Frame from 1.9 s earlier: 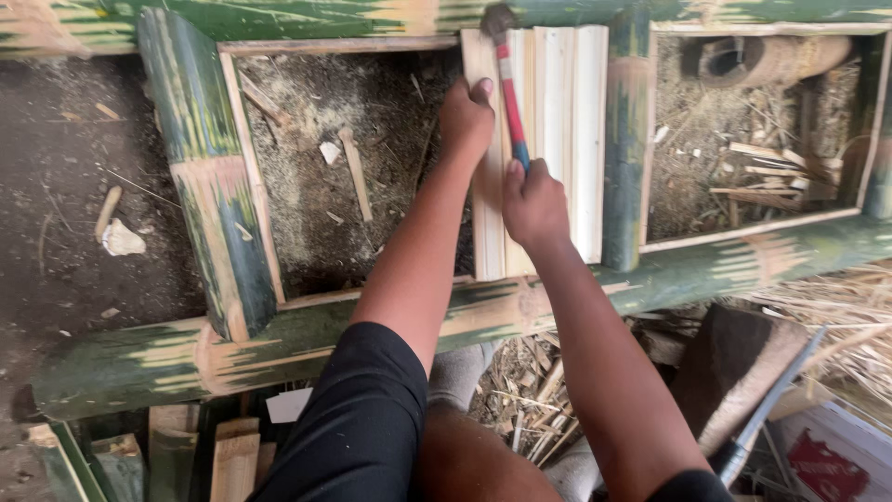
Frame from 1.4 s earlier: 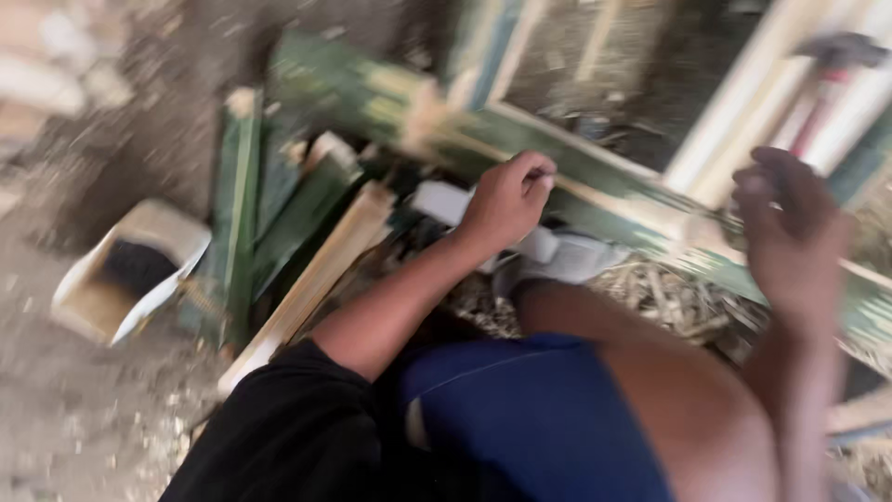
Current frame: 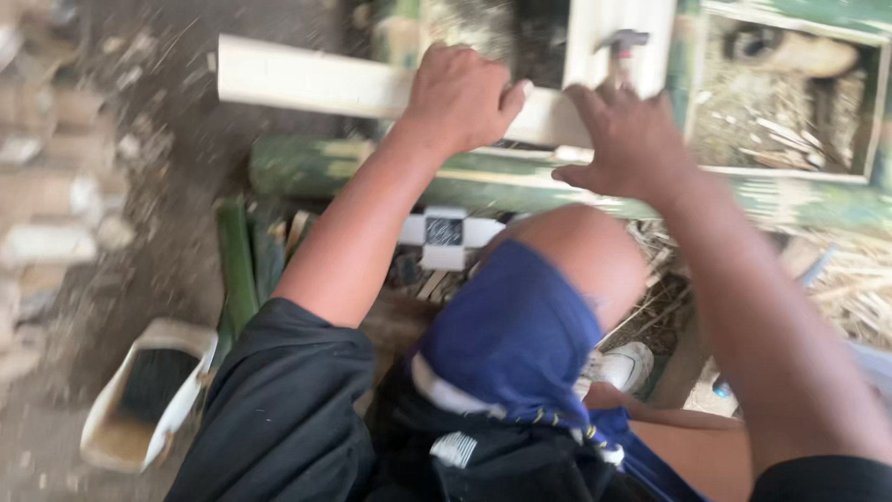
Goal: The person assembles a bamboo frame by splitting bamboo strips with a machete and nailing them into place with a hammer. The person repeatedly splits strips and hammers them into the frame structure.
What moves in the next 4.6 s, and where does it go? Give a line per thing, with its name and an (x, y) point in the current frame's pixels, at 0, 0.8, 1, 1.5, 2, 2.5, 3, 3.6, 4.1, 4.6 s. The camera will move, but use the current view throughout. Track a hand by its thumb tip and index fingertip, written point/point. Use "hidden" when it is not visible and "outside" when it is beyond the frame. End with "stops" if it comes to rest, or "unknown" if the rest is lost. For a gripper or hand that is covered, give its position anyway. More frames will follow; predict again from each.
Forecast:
machete with black and blue handle: (787, 300) (787, 300) (787, 300) (787, 300) (787, 300) (787, 300) (787, 300) (743, 270) (751, 253) (750, 254)
bamboo slat, pale inside with green back: (404, 92) (481, 100) (480, 98) (489, 89) (487, 95) (491, 97) (589, 119) (670, 226) (671, 247) (679, 249)
left hand: (521, 92)/(489, 99) (481, 118)/(474, 118) (481, 113)/(475, 109) (487, 93)/(470, 57) (497, 130)/(489, 118) (504, 121)/(499, 121) (624, 202)/(584, 173) (679, 225)/(625, 227) (688, 253)/(635, 252) (690, 254)/(639, 251)
right hand: (566, 177)/(580, 95) (476, 193)/(505, 161) (477, 189)/(505, 153) (477, 181)/(509, 146) (473, 177)/(509, 153) (477, 184)/(515, 159) (646, 252)/(648, 216) (677, 298)/(687, 302) (671, 286)/(687, 288) (670, 286)/(685, 288)

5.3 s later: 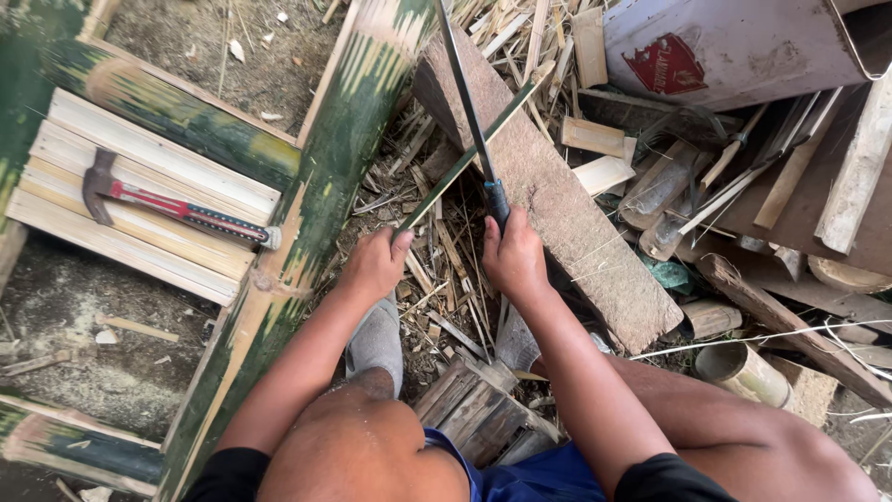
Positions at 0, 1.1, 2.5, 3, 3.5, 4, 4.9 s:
machete with black and blue handle: (472, 125) (495, 128) (470, 149) (468, 168) (488, 143) (492, 127) (483, 136)
bamboo slat, pale inside with green back: (463, 163) (471, 172) (460, 191) (461, 217) (475, 196) (486, 195) (457, 209)
left hand: (408, 235)/(394, 242) (391, 255)/(370, 241) (406, 260)/(384, 249) (408, 273)/(388, 257) (399, 272)/(378, 256) (402, 267)/(383, 258) (414, 234)/(408, 239)

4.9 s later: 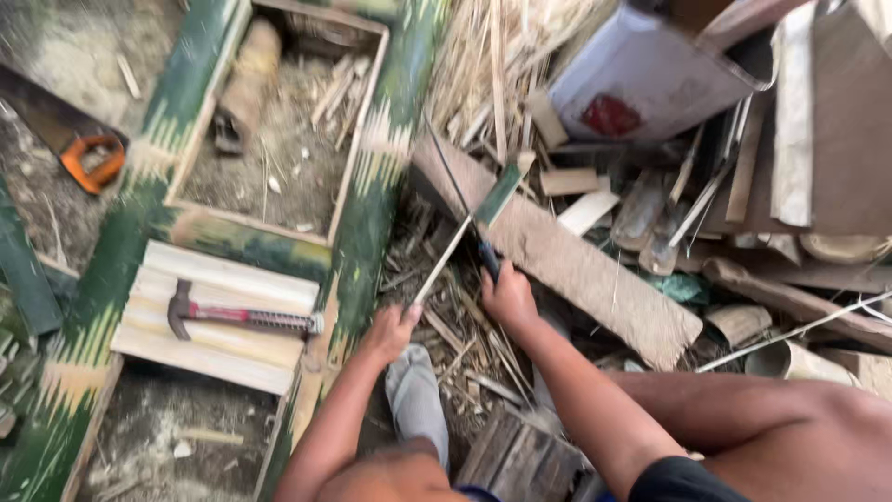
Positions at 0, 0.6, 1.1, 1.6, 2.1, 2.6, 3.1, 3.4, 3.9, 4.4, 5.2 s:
claw hammer with red and black handle: (241, 317) (241, 317) (241, 317) (241, 317) (221, 401) (239, 433) (292, 459) (271, 439) (240, 437) (205, 417) (183, 428)
machete with black and blue handle: (459, 198) (456, 177) (444, 240) (323, 379) stops
bamboo slat, pale inside with green back: (446, 258) (413, 270) (241, 354) (183, 450) (180, 482) outside outside outside outside outside outside
small metal nail: hidden hidden hidden hidden hidden hidden hidden outside (206, 483) (194, 451) (176, 406)
left hand: (418, 289)/(415, 296) (407, 278)/(423, 297) (291, 346)/(288, 338) (227, 419)/(229, 412) (215, 445)/(224, 440) outside outside outside (206, 486)/(207, 477) (165, 416)/(153, 420) (177, 408)/(171, 412)
right hand: (482, 259)/(498, 256) (478, 249)/(494, 251) (484, 260)/(490, 239) (351, 380)/(345, 368) (283, 396)/(263, 375) (298, 450)/(312, 447) (344, 459)/(361, 451) (319, 444)/(335, 435) (294, 447)/(304, 434) (262, 421)/(284, 419) (237, 426)/(269, 417)

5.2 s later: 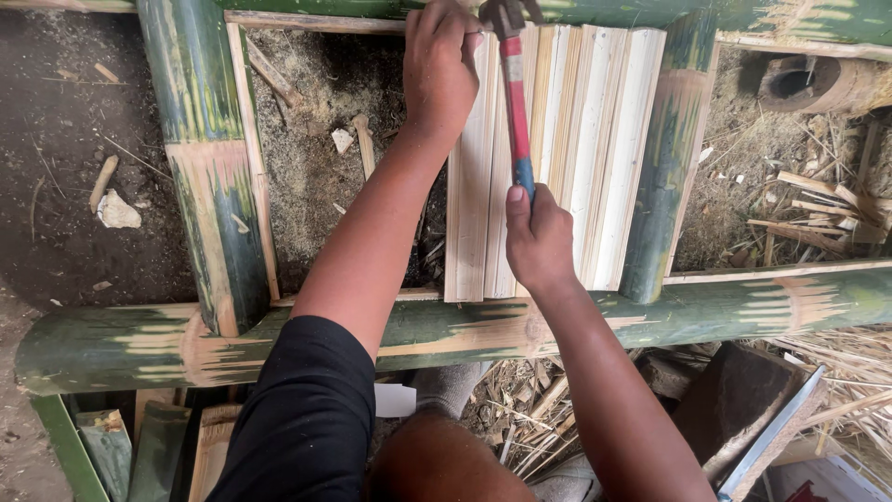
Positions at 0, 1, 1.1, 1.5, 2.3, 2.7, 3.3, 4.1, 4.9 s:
claw hammer with red and black handle: (517, 114) (563, 137) (561, 137) (537, 115) (549, 118) (541, 116) (511, 112) (560, 277) (514, 270)
bamboo slat, pale inside with green back: (467, 167) (477, 157) (477, 158) (476, 160) (478, 180) (475, 172) (472, 176) (503, 176) (503, 176)
left hand: (472, 32)/(475, 30) (485, 94)/(487, 97) (484, 96)/(485, 99) (486, 99)/(484, 104) (492, 105)/(487, 111) (488, 103)/(482, 117) (482, 108)/(475, 112) (408, 269)/(406, 270) (350, 337)/(355, 326)
right hand: (515, 187)/(520, 216) (551, 202)/(531, 225) (549, 201)/(529, 225) (523, 195)/(521, 218) (537, 194)/(530, 220) (527, 190)/(517, 213) (516, 186)/(521, 216) (546, 309)/(542, 320) (512, 303)/(519, 314)

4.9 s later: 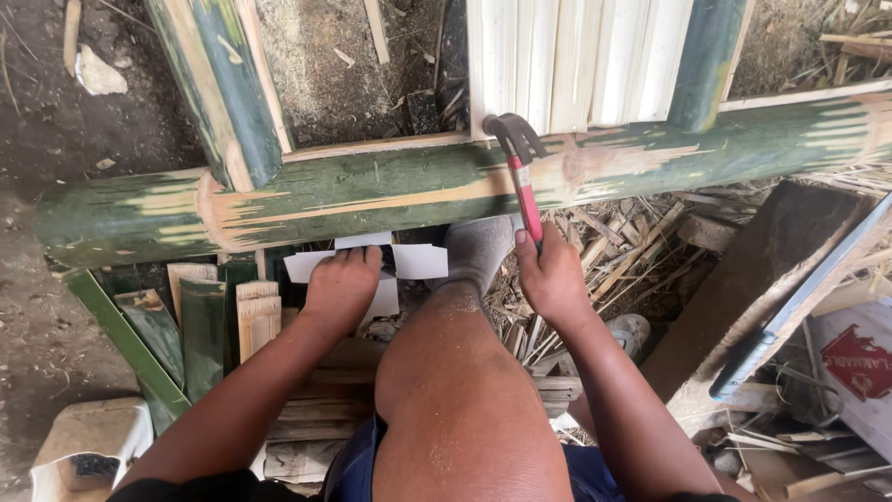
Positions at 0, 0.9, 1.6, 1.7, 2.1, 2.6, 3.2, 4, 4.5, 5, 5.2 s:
claw hammer with red and black handle: (525, 195) (536, 184) (524, 186) (523, 184) (535, 189) (533, 193) (559, 223) (503, 174) (553, 142) (627, 187) (680, 220)
left hand: (361, 273)/(365, 261) (456, 126)/(453, 119) (472, 117)/(468, 115) (470, 115)/(468, 116) (458, 96)/(462, 87) (468, 73)/(461, 67) (478, 60)/(460, 55) (469, 63)/(460, 57) (474, 68)/(457, 66) (271, 248)/(255, 233) (251, 276)/(203, 261)
right hand: (521, 228)/(531, 241) (529, 223)/(535, 244) (524, 228)/(530, 239) (523, 228)/(528, 240) (530, 227)/(531, 243) (530, 233)/(535, 250) (522, 242)/(517, 239) (513, 220)/(523, 225) (557, 185)/(573, 189) outside outside/(71, 485)

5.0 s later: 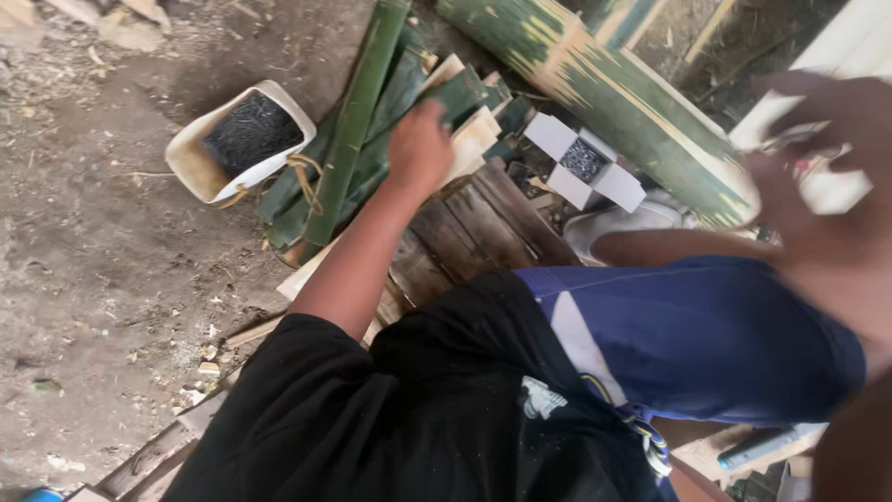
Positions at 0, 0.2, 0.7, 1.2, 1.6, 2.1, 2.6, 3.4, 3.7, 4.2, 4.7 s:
claw hammer with red and black handle: (762, 169) (815, 182) stops
machete with black and blue handle: (774, 445) (774, 445) (774, 445) (774, 445) (774, 445) (774, 445) (774, 445) (774, 445) (774, 445) (774, 445) (807, 325)
bamboo slat, pale inside with green back: (354, 123) (355, 128) (391, 119) outside (830, 10) (749, 17) (754, 20) (814, 44) outside outside outside
left hand: (443, 128)/(438, 111) (377, 156)/(348, 123) (389, 124)/(380, 115) (737, 10)/outside (698, 54)/(673, 41) (662, 63)/(650, 59) (688, 37)/outside (720, 125)/(714, 112) (877, 230)/(880, 203) outside/(831, 270) (849, 281)/(789, 265)
right hand: (734, 149)/(749, 95) (505, 171)/(513, 121) (644, 115)/(658, 93) (860, 119)/outside (667, 174)/(680, 167) (629, 171)/(615, 193) (618, 155)/(606, 183) (668, 165)/(651, 174) (827, 285)/(839, 281) (882, 378)/outside (775, 349)/(772, 354)

